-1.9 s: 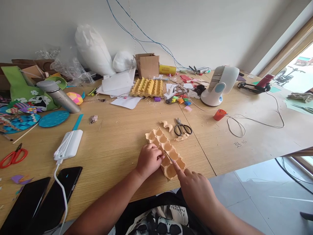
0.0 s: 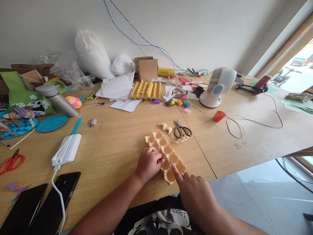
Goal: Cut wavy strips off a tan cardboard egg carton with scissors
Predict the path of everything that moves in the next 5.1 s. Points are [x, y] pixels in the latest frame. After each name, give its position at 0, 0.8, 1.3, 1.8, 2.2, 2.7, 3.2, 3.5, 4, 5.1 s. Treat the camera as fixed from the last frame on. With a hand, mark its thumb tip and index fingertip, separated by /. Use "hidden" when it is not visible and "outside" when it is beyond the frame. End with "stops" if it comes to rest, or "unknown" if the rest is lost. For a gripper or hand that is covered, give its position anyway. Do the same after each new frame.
right hand: [186, 185]/[172, 165] [189, 186]/[173, 166] [187, 182]/[172, 163] [191, 184]/[174, 163] [192, 185]/[177, 165] [194, 188]/[177, 167] [195, 189]/[177, 168] [197, 190]/[179, 169] [191, 184]/[177, 165] [193, 187]/[176, 168]

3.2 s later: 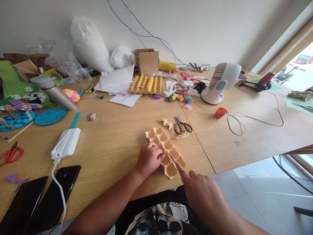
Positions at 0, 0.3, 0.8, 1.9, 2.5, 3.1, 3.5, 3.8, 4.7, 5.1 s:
red-handled utility knife: [174, 161] [175, 162] [174, 161] [173, 161] [174, 162] [171, 159] [170, 158] [171, 159] [170, 156] [169, 157]
right hand: [195, 184]/[177, 163] [196, 185]/[179, 164] [191, 179]/[178, 161] [193, 182]/[176, 163] [192, 181]/[175, 163] [188, 181]/[174, 161] [188, 180]/[173, 159] stops

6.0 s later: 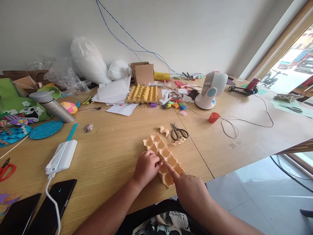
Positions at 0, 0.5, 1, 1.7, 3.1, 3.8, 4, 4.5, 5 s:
red-handled utility knife: [166, 164] [170, 168] [168, 165] [172, 170] [171, 166] [172, 168] [175, 168] [171, 166] [172, 167]
right hand: [186, 187]/[170, 165] [187, 186]/[171, 163] [186, 187]/[172, 164] [192, 195]/[175, 169] [191, 187]/[174, 167] [193, 191]/[177, 170] [192, 188]/[177, 168] [187, 184]/[173, 165] [189, 186]/[174, 166]

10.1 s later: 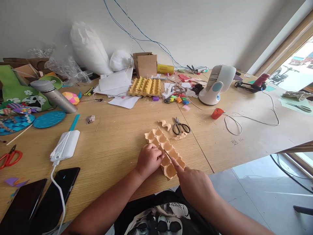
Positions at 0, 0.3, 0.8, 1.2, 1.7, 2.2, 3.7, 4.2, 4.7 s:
right hand: [187, 177]/[172, 158] [187, 177]/[171, 157] [191, 180]/[174, 160] [196, 185]/[177, 163] [193, 177]/[177, 158] [191, 177]/[176, 159] [192, 180]/[176, 160] [194, 182]/[176, 161] [194, 183]/[176, 160]

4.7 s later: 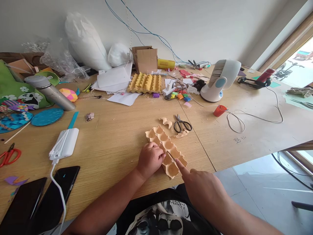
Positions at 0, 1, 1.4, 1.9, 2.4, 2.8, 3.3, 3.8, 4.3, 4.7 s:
red-handled utility knife: [175, 160] [180, 166] [178, 167] [178, 166] [182, 162] [178, 165] stops
left hand: [164, 153]/[161, 157] [167, 160]/[165, 157] [166, 161]/[164, 162] stops
right hand: [196, 183]/[178, 159] [193, 184]/[183, 166] [189, 183]/[181, 166] [190, 183]/[181, 166] [193, 182]/[185, 163] [191, 184]/[182, 167] stops

